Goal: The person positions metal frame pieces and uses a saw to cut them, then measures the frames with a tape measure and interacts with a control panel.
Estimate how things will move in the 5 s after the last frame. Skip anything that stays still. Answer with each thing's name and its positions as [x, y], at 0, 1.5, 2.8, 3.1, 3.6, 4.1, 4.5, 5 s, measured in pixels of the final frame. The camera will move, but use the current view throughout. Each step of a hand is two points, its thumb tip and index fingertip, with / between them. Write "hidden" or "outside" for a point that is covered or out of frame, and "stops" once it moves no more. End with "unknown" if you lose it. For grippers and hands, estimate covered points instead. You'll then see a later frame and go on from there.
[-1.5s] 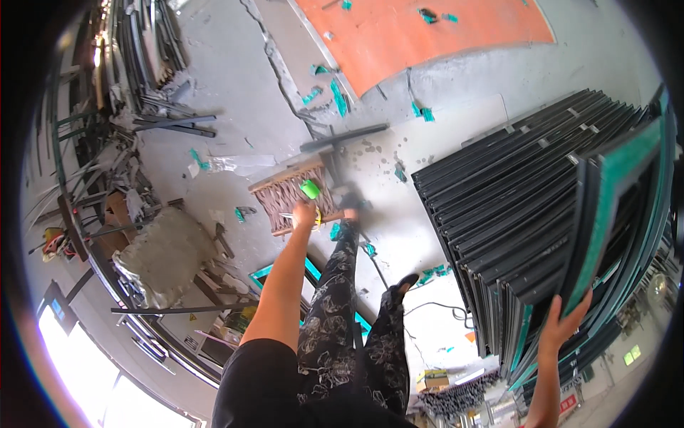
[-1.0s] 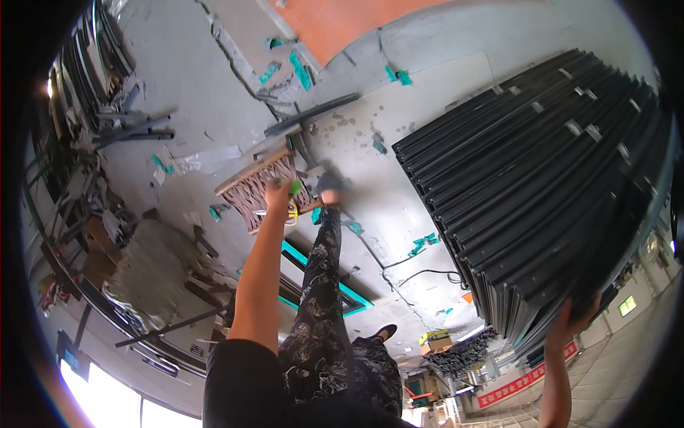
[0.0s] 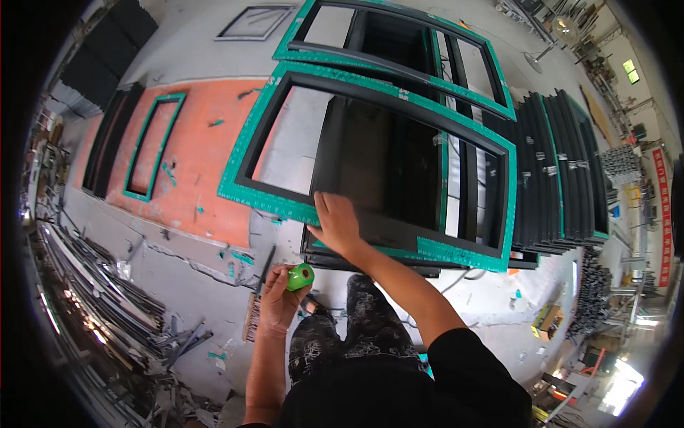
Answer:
green tape roll: [300, 277] [364, 235] hidden hidden [364, 206] [359, 209] [360, 188] [358, 222]
black window frame with green film: [374, 166] [392, 164] stops
left hand: [283, 272]/[289, 270] [354, 224]/[360, 216] [351, 217]/[350, 215] [352, 217]/[351, 215] [360, 204]/[360, 181] [362, 217]/[356, 207] [363, 176]/[359, 189] [362, 222]/[364, 216]
right hand: [312, 227]/[317, 195] [378, 227]/[366, 224] [364, 234]/[354, 229] [373, 230]/[366, 224] [377, 206]/[367, 208] [382, 235]/[381, 227] [361, 223]/[363, 206] [378, 220]/[360, 217]

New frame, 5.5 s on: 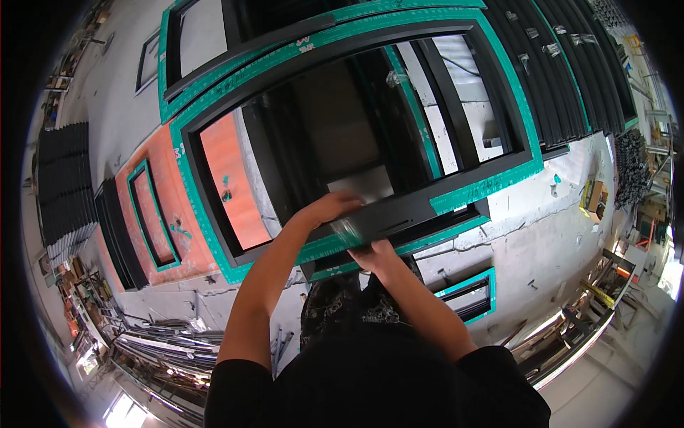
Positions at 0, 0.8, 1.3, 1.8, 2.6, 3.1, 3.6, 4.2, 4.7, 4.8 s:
green tape roll: [336, 232] [328, 220] [360, 266] [362, 268] [384, 216] [366, 198] [344, 207] [351, 169] [348, 121] [344, 114]
left hand: [359, 204]/[361, 203] [331, 235]/[330, 218] [355, 246]/[343, 211] [358, 243]/[346, 207] [345, 230]/[344, 212] [354, 240]/[345, 228] [325, 209]/[322, 192] [313, 141]/[308, 131] [322, 74]/[321, 70] [330, 74]/[330, 64]
right hand: [367, 225]/[356, 221] [374, 249]/[361, 252] [365, 248]/[359, 254] [357, 258]/[357, 255] [377, 216]/[379, 205] [384, 179]/[359, 182] [357, 183]/[331, 187] [365, 158]/[344, 162] [355, 109]/[346, 110] [345, 90]/[336, 92]

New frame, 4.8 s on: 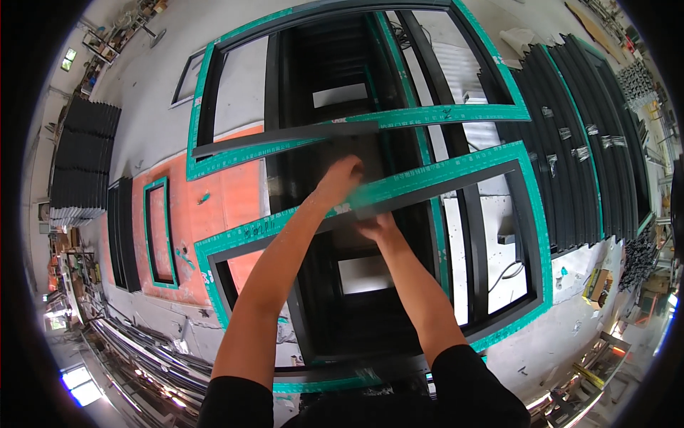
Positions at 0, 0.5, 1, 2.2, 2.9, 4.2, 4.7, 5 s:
green tape roll: [366, 215] [350, 175] [323, 166] [353, 180] [361, 235] [358, 268] [440, 346] [443, 373]
left hand: [360, 177]/[361, 164] [356, 184]/[349, 173] [327, 157]/[329, 160] [354, 184]/[353, 172] [355, 240]/[351, 221] [367, 216]/[366, 176] [338, 262]/[338, 244] [336, 236]/[334, 221]
right hand: [371, 190]/[362, 190] [374, 213]/[372, 216] [349, 214]/[350, 190] [367, 185]/[357, 185] [374, 222]/[353, 220] [354, 258]/[360, 260] [440, 335]/[435, 332] [450, 356]/[446, 355]

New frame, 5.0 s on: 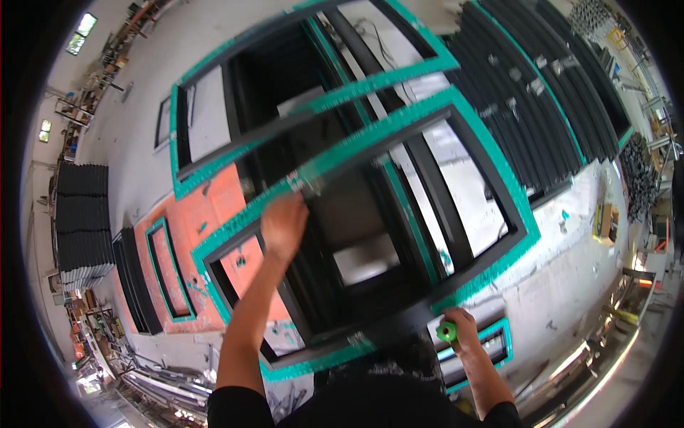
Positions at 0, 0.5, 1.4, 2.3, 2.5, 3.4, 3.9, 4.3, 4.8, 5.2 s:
green tape roll: [447, 332] [418, 340] [427, 351] [517, 365] [555, 346] [631, 207] [605, 96] [581, 69] [588, 72] [595, 75]
black window frame with green film: [372, 241] [374, 238] [401, 217] [634, 264] [646, 280] [667, 171] [620, 61] [595, 43] [598, 54] [608, 31]
left hand: [304, 211]/[299, 198] [297, 181]/[279, 174] [252, 261]/[219, 245] unknown
right hand: [449, 313]/[446, 312] [418, 318]/[417, 317] [417, 343]/[411, 326] [531, 358]/[533, 332] [569, 343]/[568, 319] [644, 199]/[638, 194] [614, 88]/[607, 89] [589, 64]/[584, 65] [600, 59]/[595, 58] [599, 65]/[593, 66]

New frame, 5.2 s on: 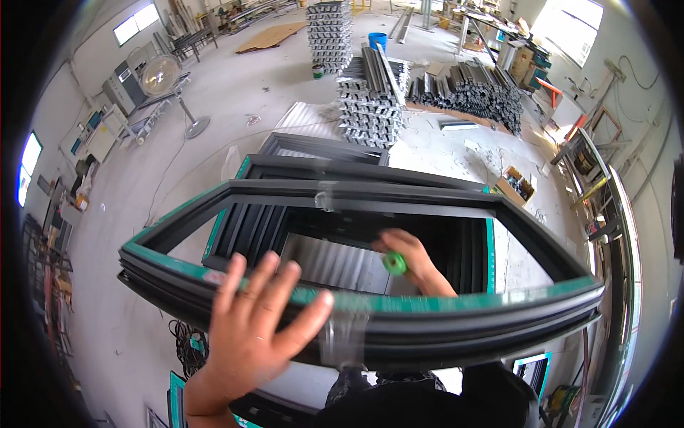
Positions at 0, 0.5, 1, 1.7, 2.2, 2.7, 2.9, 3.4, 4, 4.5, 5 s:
green tape roll: [394, 262] hidden hidden hidden hidden hidden [393, 283] [360, 385] outside outside [315, 425]
black window frame with green film: [358, 262] [336, 278] [329, 268] [327, 240] [327, 231] [328, 243] [296, 233] stops
left hand: [303, 322]/[325, 297] [340, 363]/[360, 359] [341, 350]/[357, 349] [319, 309]/[341, 308] [343, 307]/[332, 278] [337, 293]/[318, 275] [344, 315]/[322, 302] [350, 394]/[337, 393] outside outside outside
right hand: [388, 237]/[382, 235] [437, 417]/[439, 407] [467, 369]/[476, 345] [452, 352]/[468, 332] [451, 325]/[463, 304] [415, 311]/[419, 287] [370, 290]/[367, 284] [337, 392]/[343, 392] outside outside outside/[298, 425]

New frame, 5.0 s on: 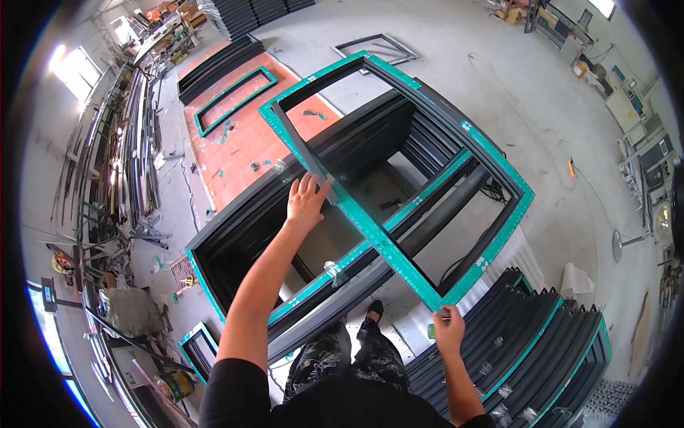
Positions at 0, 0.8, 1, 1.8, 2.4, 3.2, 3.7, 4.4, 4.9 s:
green tape roll: [435, 330] [472, 343] [488, 341] [393, 293] [344, 314] [267, 229] [262, 223] [249, 220] [254, 220]
black window frame with green film: [401, 171] [376, 198] [365, 216] [358, 214] stops
long dark metal strip: [305, 152] [275, 202] [263, 248] [297, 237] [279, 273] [193, 237] [190, 289] [189, 288] [194, 292]
long dark metal strip: hidden hidden hidden [299, 240] [294, 239] [256, 195] [255, 192] [249, 186] [251, 186]
left hand: [320, 216]/[329, 180] [327, 255]/[329, 250] [332, 295]/[332, 288] [277, 94]/[288, 123] [219, 185]/[246, 193] [205, 242]/[194, 241] [220, 237]/[210, 239] [237, 246]/[218, 245] [235, 244]/[218, 242]
right hand: [434, 314]/[442, 310] [462, 329]/[476, 327] [477, 332]/[490, 329] [371, 293]/[379, 273] [321, 305]/[326, 297] [253, 213]/[256, 218] [249, 209]/[252, 211] [239, 206]/[242, 208] [241, 208]/[248, 209]

